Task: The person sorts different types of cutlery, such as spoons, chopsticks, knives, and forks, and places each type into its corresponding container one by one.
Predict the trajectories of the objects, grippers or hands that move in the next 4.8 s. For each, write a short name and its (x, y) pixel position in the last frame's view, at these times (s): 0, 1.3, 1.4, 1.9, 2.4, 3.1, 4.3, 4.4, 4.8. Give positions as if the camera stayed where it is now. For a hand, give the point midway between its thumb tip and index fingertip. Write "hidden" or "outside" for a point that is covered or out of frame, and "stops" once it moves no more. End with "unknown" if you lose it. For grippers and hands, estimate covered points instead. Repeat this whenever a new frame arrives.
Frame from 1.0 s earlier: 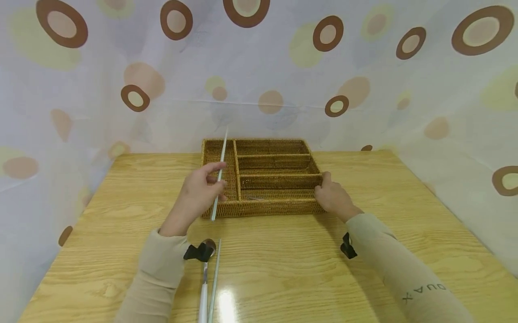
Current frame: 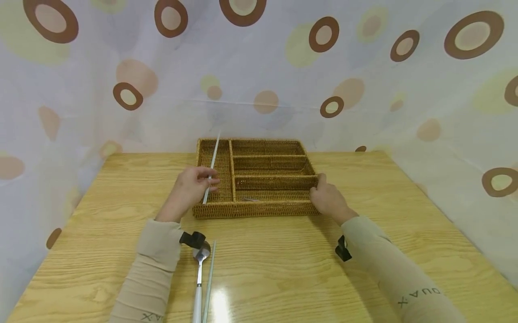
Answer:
pale green chopstick: (212, 169) (215, 177) (216, 177) (215, 174) (220, 175) stops
pale green chopstick: (210, 284) (210, 284) (210, 284) (210, 284) (210, 284) (210, 284) (210, 284) (210, 284) (233, 297)
left hand: (222, 176) (225, 181) (225, 181) (225, 185) (229, 192) (232, 178) (222, 275) (223, 273) (229, 276)

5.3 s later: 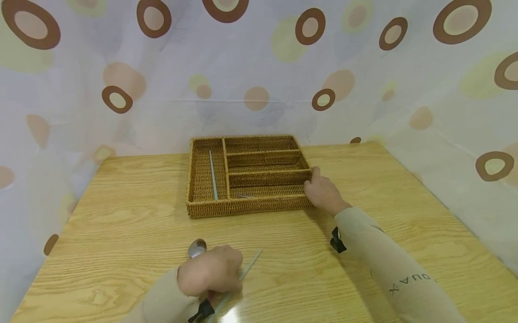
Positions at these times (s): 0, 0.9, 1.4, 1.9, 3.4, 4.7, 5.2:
pale green chopstick: (238, 284) (243, 262) (229, 215) (208, 179) (207, 176) (211, 175) (211, 175)
left hand: (236, 280) (252, 254) (237, 196) (222, 166) (218, 173) (210, 233) (204, 281)

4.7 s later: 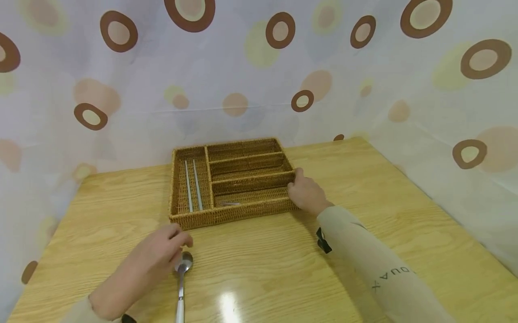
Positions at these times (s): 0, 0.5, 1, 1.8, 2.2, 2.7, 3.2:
spoon with cow-print handle: (181, 296) (183, 297) (192, 296) (208, 264) (211, 248) (219, 224) (225, 166)
left hand: (195, 244) (193, 293) (203, 290) (217, 262) (219, 249) (226, 229) (233, 174)

